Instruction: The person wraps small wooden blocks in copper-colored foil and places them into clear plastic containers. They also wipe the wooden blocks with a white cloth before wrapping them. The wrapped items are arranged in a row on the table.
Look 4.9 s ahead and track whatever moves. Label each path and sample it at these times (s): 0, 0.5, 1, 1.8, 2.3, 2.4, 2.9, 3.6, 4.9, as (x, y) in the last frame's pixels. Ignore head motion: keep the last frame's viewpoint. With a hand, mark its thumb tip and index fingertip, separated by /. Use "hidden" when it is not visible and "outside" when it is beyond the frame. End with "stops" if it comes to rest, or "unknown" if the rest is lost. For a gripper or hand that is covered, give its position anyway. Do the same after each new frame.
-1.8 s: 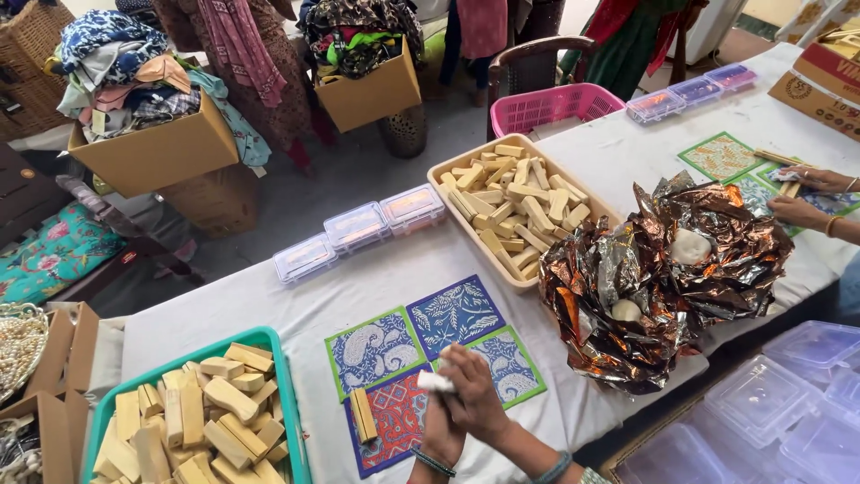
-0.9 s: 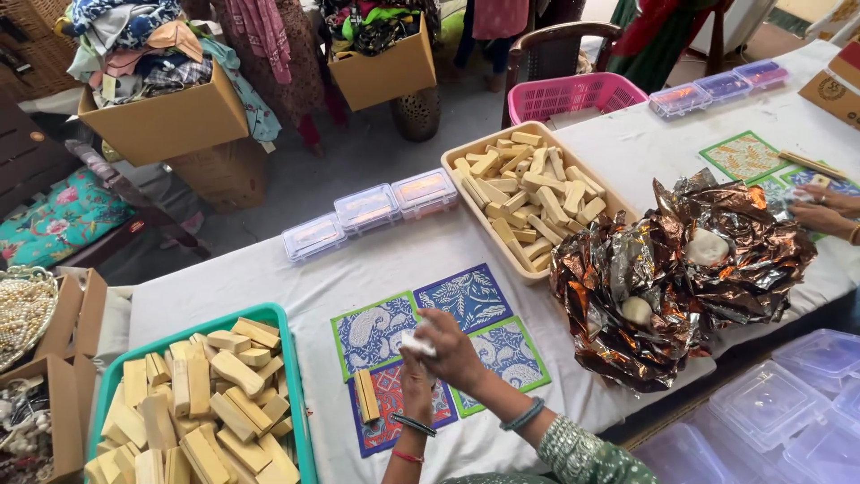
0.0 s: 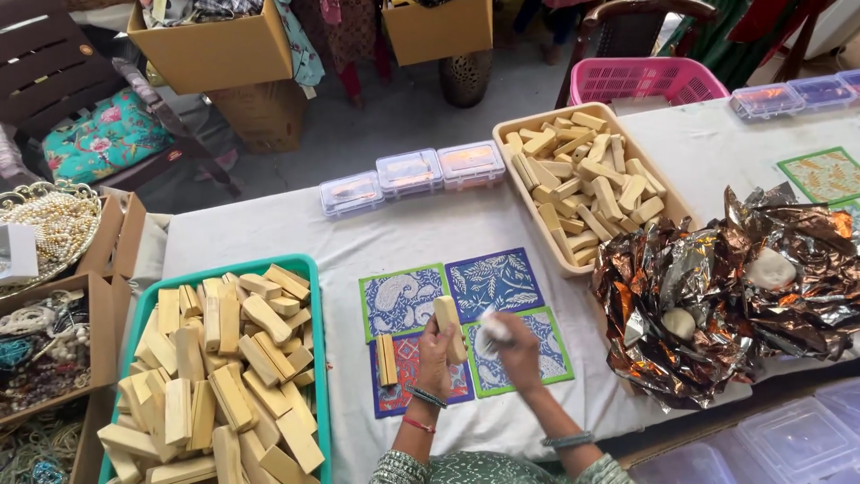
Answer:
pale wooden block: (450, 329) (463, 343) (441, 327) (449, 318) (456, 349) (441, 323) (446, 329) (435, 331) (459, 318)
white wiping cloth: (493, 329) (463, 316) (451, 354) (467, 359) (456, 322) (446, 349) (459, 364) (439, 380) (436, 345)
left hand: (447, 324)/(449, 310) (475, 349)/(468, 327) (415, 331)/(436, 315) (436, 316)/(456, 302) (443, 328)/(457, 314) (433, 325)/(446, 311) (434, 331)/(435, 310) (402, 328)/(425, 306) (421, 332)/(445, 320)
right hand: (494, 338)/(489, 317) (467, 322)/(467, 317) (448, 370)/(445, 336) (466, 356)/(464, 332) (452, 327)/(450, 307) (443, 353)/(438, 330) (451, 372)/(448, 347) (441, 385)/(432, 359) (439, 351)/(436, 331)

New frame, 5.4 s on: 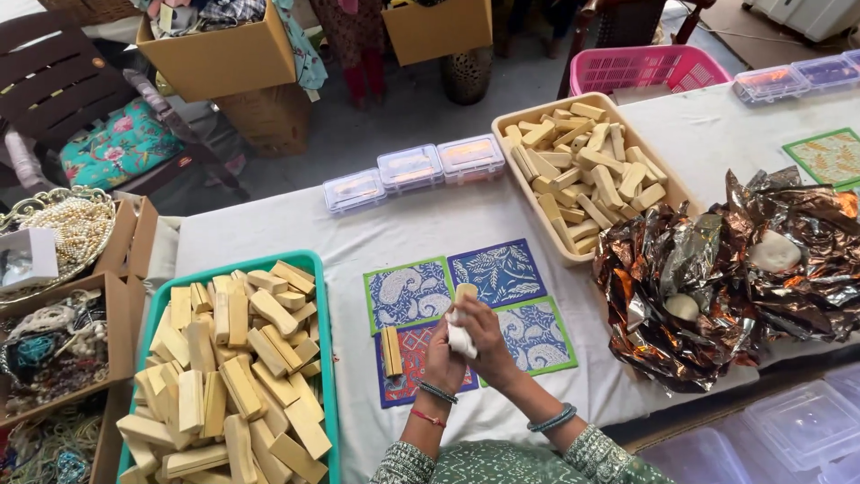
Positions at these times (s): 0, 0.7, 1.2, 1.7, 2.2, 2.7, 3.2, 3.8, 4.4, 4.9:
pale wooden block: (465, 302) (454, 319) (462, 343) (464, 338) (475, 321) (465, 326) (452, 317) (449, 324) (471, 334) (444, 345)
white wiping cloth: (461, 336) (461, 365) (462, 330) (474, 320) (472, 338) (483, 316) (462, 346) (474, 359) (513, 321) (528, 344)
left hand: (447, 319)/(457, 301) (428, 317)/(444, 296) (432, 321)/(456, 305) (433, 319)/(460, 305) (453, 326)/(474, 333) (449, 317)/(461, 304) (443, 317)/(441, 296) (436, 316)/(456, 307) (447, 329)/(447, 321) (448, 363)/(441, 354)
right hand: (454, 339)/(454, 319) (460, 361)/(452, 335) (454, 332)/(453, 310) (475, 318)/(470, 301) (464, 340)/(467, 318) (474, 316)/(474, 303) (465, 348)/(458, 327) (463, 355)/(463, 336) (501, 319)/(496, 326) (514, 337)/(515, 340)

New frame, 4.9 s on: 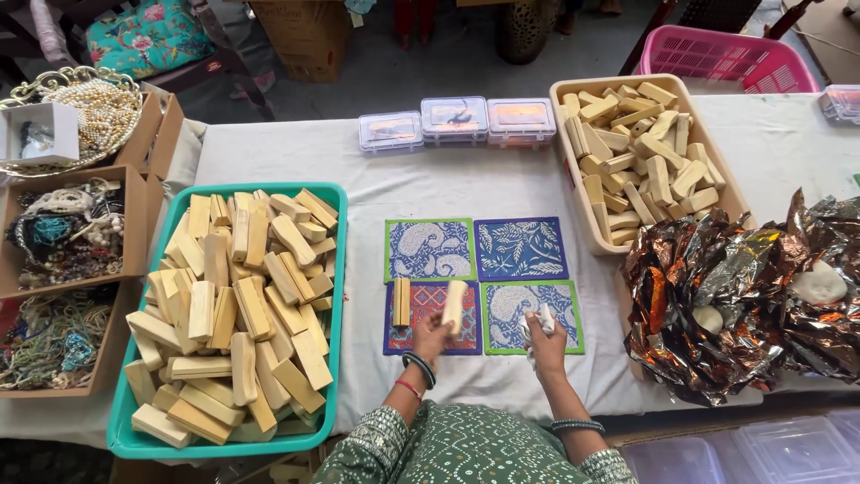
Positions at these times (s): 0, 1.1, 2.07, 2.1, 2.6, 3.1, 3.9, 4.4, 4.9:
pale wooden block: (454, 307) (433, 305) (427, 301) stops
white wiping cloth: (540, 323) (593, 320) (600, 306) stops
copper and silver foil sheet: hidden (749, 273) (749, 273) (749, 273) (733, 272) (747, 246) (528, 302) (493, 297) (492, 287)
left hand: (455, 324)/(449, 314) (448, 343)/(446, 332) (454, 348)/(452, 341) (455, 348)/(453, 342) (464, 352)/(462, 344) (475, 345)/(471, 339) (493, 316)/(467, 281) (481, 319)/(469, 288) (498, 326)/(488, 291)
right hand: (528, 313)/(527, 316) (582, 336)/(599, 318) (696, 320)/(701, 316) (707, 315)/(717, 311) (731, 286)/(738, 289) (803, 272)/(793, 274) (553, 269)/(547, 268) (514, 266)/(517, 264) (516, 257)/(527, 245)

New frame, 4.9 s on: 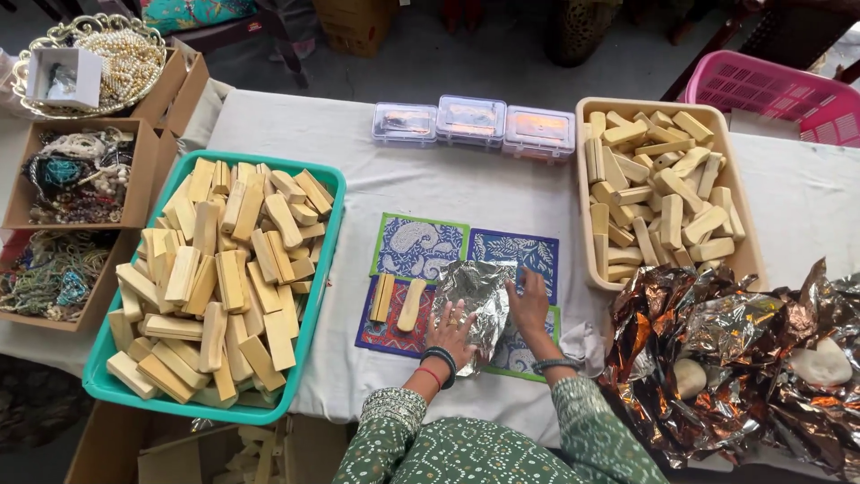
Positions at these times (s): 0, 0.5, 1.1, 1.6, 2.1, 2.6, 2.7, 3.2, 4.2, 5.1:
pale wooden block: (411, 304) (411, 304) (411, 304) (415, 309) (462, 287) (474, 284) stops
left hand: (475, 348)/(473, 311) (476, 353)/(467, 311) (476, 365)/(470, 311) (472, 338)/(469, 312) (467, 343)/(474, 312) (473, 371)/(473, 310) (474, 371)/(473, 310) (466, 339)/(473, 307) (490, 363)/(506, 339) (484, 362)/(506, 339)
right hand: (506, 282)/(520, 271) (444, 302)/(441, 278) (471, 314)/(469, 287) (429, 310)/(409, 297) (466, 298)/(463, 279) (478, 297)/(475, 272) (479, 282)/(477, 266) (484, 273)/(483, 259) (482, 294)/(474, 277) (482, 270)/(482, 263)

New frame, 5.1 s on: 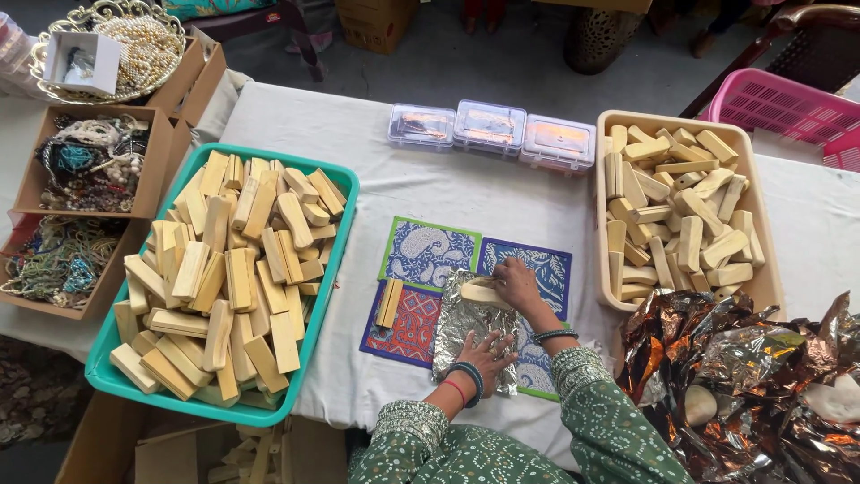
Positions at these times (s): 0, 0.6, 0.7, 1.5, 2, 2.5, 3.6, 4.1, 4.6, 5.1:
left hand: (493, 376)/(516, 354) (497, 380)/(513, 356) (491, 366)/(499, 354) (456, 314)/(460, 306) (483, 339)/(489, 306) (484, 344)/(488, 310) (480, 319)/(480, 301) (472, 308)/(477, 296) (471, 308)/(479, 293) (474, 317)/(480, 297)
right hand: (495, 283)/(494, 275) (494, 316)/(492, 307) (495, 318)/(492, 308) (504, 323)/(496, 311) (515, 344)/(508, 324) (500, 316)/(501, 300) (496, 320)/(498, 300) (516, 327)/(513, 303) (496, 320)/(496, 298) (498, 324)/(498, 306)

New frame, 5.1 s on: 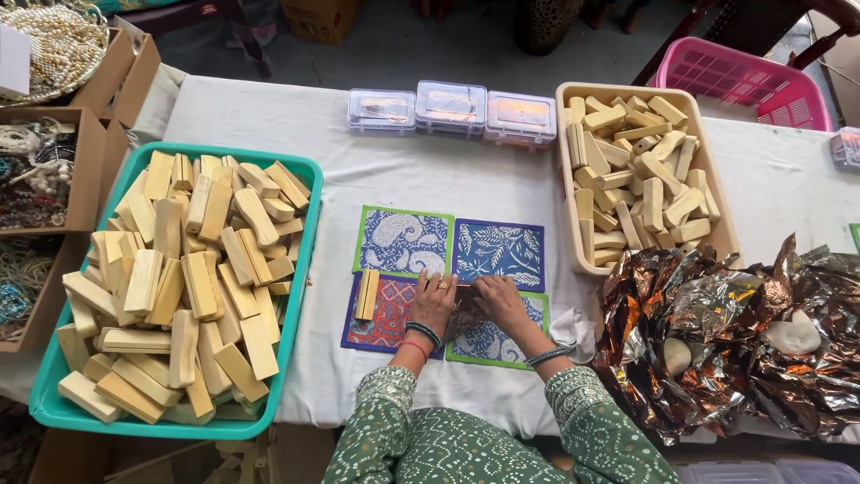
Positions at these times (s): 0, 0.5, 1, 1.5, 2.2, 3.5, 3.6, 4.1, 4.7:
copper and silver foil sheet: (464, 307) (449, 322) (453, 312) (452, 312) (451, 316) (443, 328) (442, 329) (454, 299) (450, 293)
left hand: (451, 296)/(455, 276) (482, 369)/(476, 341) (440, 309)/(443, 299) (439, 305)/(426, 292) (443, 311)/(442, 304) (462, 371)/(465, 353) (458, 366)/(466, 353) (470, 335)/(474, 331) (467, 332)/(469, 324)
right hand: (475, 300)/(473, 283) (472, 308)/(474, 292) (471, 309)/(473, 296) (473, 308)/(469, 288) (469, 316)/(466, 302) (460, 320)/(463, 300) (459, 322)/(464, 304) (467, 293)/(471, 272) (466, 293)/(472, 264)

